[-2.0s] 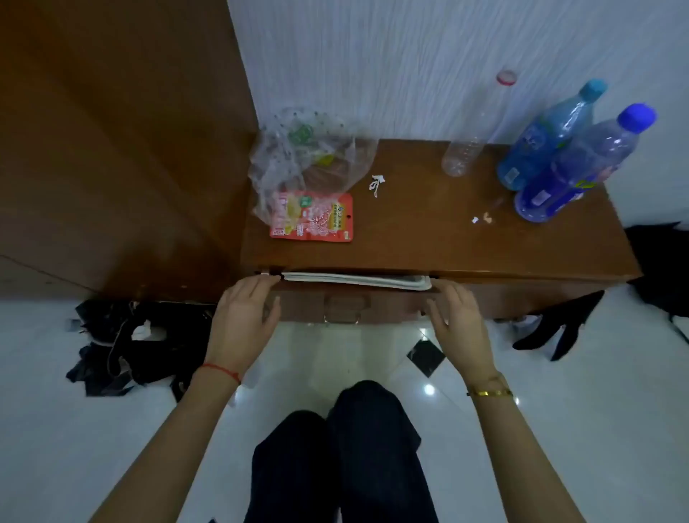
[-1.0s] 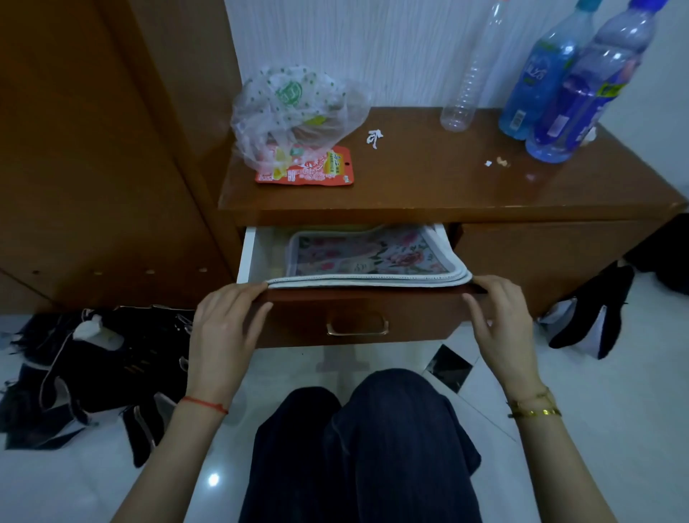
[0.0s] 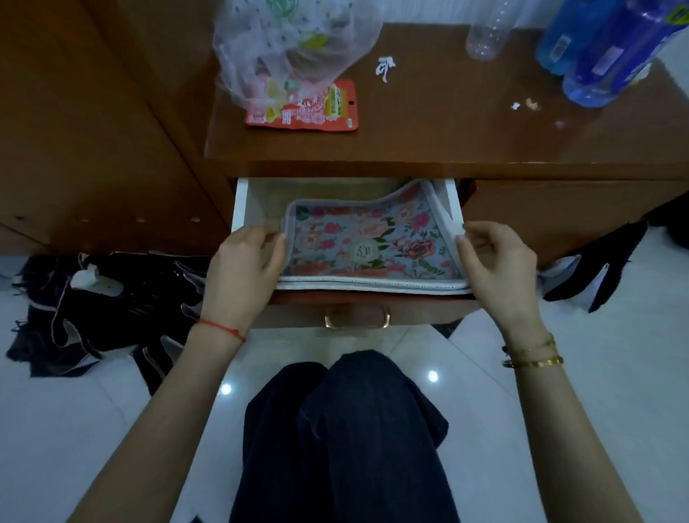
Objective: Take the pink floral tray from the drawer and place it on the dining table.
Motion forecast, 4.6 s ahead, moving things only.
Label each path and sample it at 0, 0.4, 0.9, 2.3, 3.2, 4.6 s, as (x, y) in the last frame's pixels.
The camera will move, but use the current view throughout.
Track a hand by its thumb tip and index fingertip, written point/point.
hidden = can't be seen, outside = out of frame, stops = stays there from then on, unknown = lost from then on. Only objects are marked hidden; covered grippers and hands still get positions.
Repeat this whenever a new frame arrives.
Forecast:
pink floral tray: (368, 242) (362, 260) (364, 270) (386, 252) outside hidden
left hand: (280, 236)/(277, 233) (288, 260)/(275, 270) (301, 265)/(283, 270) (222, 240)/(225, 187) unknown
right hand: (463, 235)/(467, 224) (451, 258)/(464, 241) (454, 257)/(467, 245) outside/(651, 215) unknown

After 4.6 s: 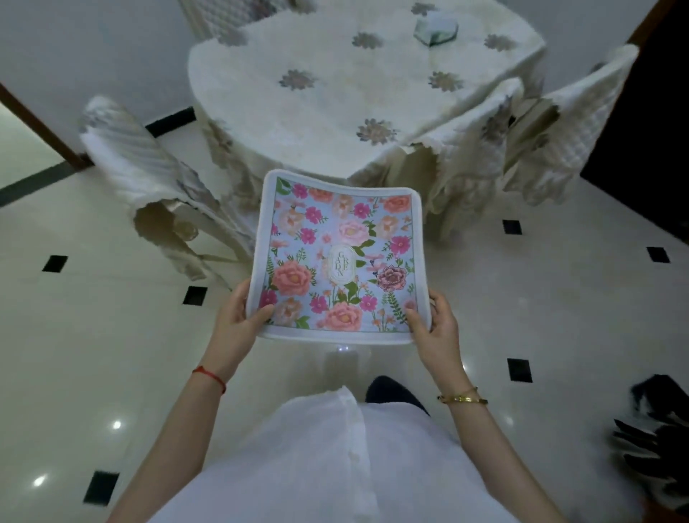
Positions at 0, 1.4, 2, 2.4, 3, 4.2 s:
pink floral tray: (341, 260) (127, 81) (202, 61) (257, 74) (272, 96) (272, 98)
left hand: (273, 307)/(269, 277) (54, 91)/(62, 72) (149, 57)/(156, 42) (211, 64)/(219, 53) (227, 83)/(236, 77) (286, 75)/(297, 72)
right hand: (407, 305)/(412, 293) (146, 112)/(156, 104) (205, 83)/(218, 83) (256, 97)/(265, 96) (268, 117)/(279, 117) (296, 81)/(310, 80)

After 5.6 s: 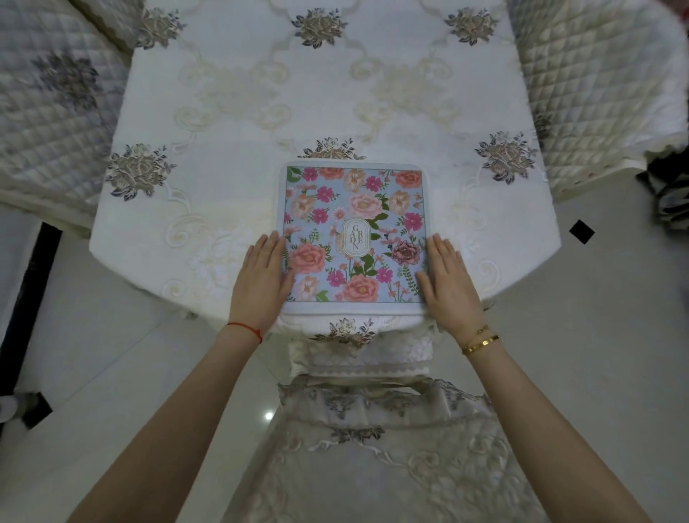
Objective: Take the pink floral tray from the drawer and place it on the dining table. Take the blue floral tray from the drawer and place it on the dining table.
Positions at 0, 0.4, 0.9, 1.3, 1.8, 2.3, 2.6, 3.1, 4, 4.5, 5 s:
left hand: (291, 268)/(281, 237) (318, 303)/(310, 270) (298, 277)/(291, 245) (309, 244)/(301, 213) (342, 196)/(339, 168) (307, 213)/(294, 185) (297, 252)/(285, 221) (308, 310)/(297, 273) (431, 417)/(439, 392) outside outside
right hand: (418, 269)/(431, 239) (386, 301)/(400, 270) (407, 267)/(413, 238) (404, 235)/(409, 209) (347, 194)/(349, 167) (403, 217)/(414, 189) (401, 252)/(414, 222) (405, 308)/(421, 274) outside/(673, 517) outside outside

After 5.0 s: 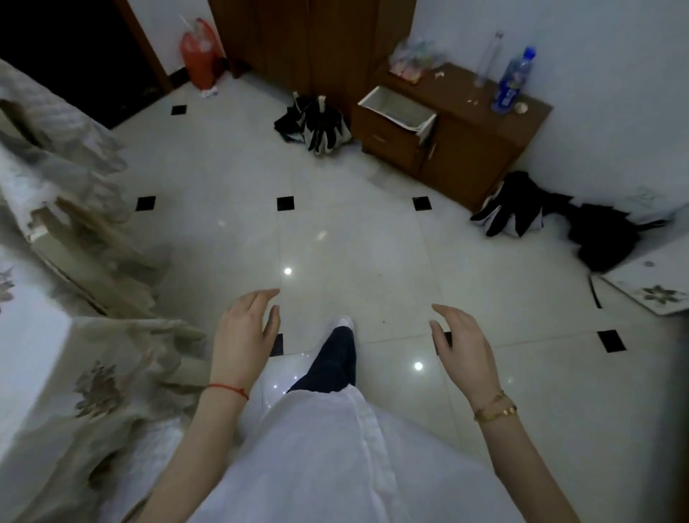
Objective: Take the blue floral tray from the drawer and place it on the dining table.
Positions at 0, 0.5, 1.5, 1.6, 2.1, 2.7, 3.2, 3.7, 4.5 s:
blue floral tray: (401, 112) (401, 112) (401, 112) (401, 112) (401, 112) (398, 117) (397, 112) (393, 106) (397, 81)
left hand: (272, 311)/(273, 294) (334, 107)/(335, 107) (373, 5)/(379, 0) (374, 7)/(380, 3) (377, 68)/(380, 68) (374, 113)/(371, 116) (372, 107)/(370, 109) (367, 104)/(365, 103) (363, 81)/(367, 75)
right hand: (437, 325)/(436, 309) (451, 154)/(455, 146) (437, 42)/(439, 39) (434, 40)/(435, 39) (428, 88)/(431, 91) (417, 126)/(422, 126) (416, 129)/(419, 127) (413, 124)/(415, 124) (412, 102)/(415, 102)

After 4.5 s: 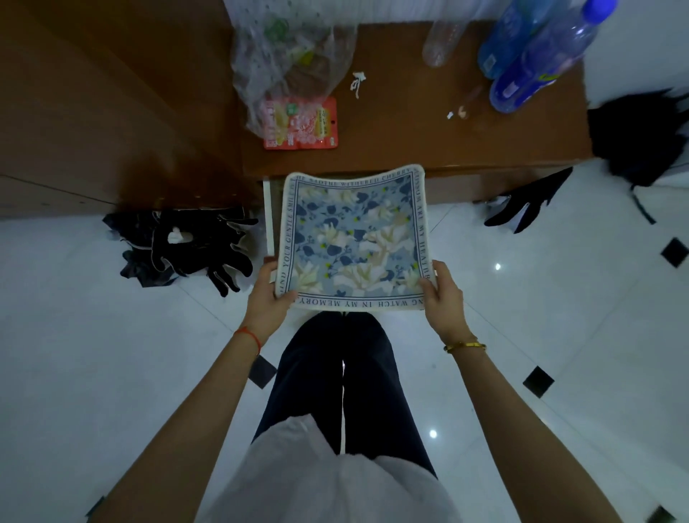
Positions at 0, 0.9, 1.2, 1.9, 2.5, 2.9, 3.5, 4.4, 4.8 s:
blue floral tray: (354, 239) (647, 347) outside outside outside outside outside outside outside
left hand: (294, 294)/(287, 265) (496, 357)/(550, 302) outside outside outside outside outside outside outside
right hand: (425, 280)/(422, 267) outside outside outside outside outside outside outside outside

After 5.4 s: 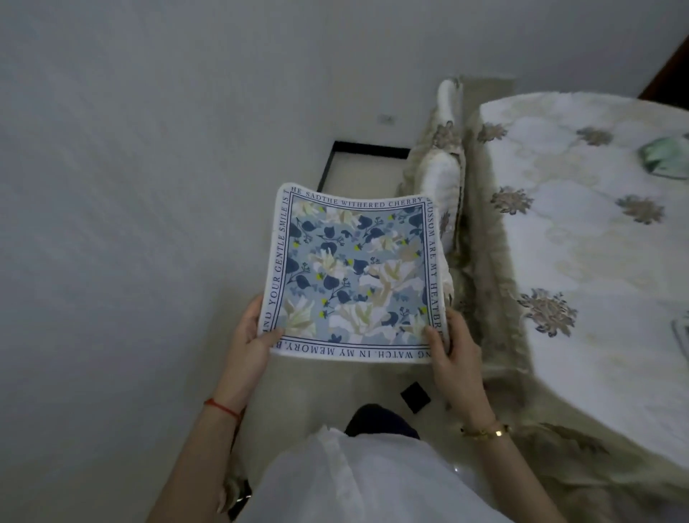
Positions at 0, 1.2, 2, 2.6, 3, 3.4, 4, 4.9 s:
blue floral tray: (354, 275) (546, 194) (564, 238) stops
left hand: (285, 331)/(285, 295) (491, 169)/(509, 161) (517, 206)/(537, 200) (519, 205)/(537, 196) (555, 202)/(574, 200) (592, 234)/(611, 236) (577, 217)/(597, 209) (554, 221)/(578, 214)
right hand: (429, 329)/(431, 314) (541, 233)/(552, 234) (547, 271)/(554, 278) (539, 274)/(546, 287) (580, 262)/(600, 270) (596, 243)/(621, 247) (605, 267)/(637, 279) (577, 244)/(605, 251)

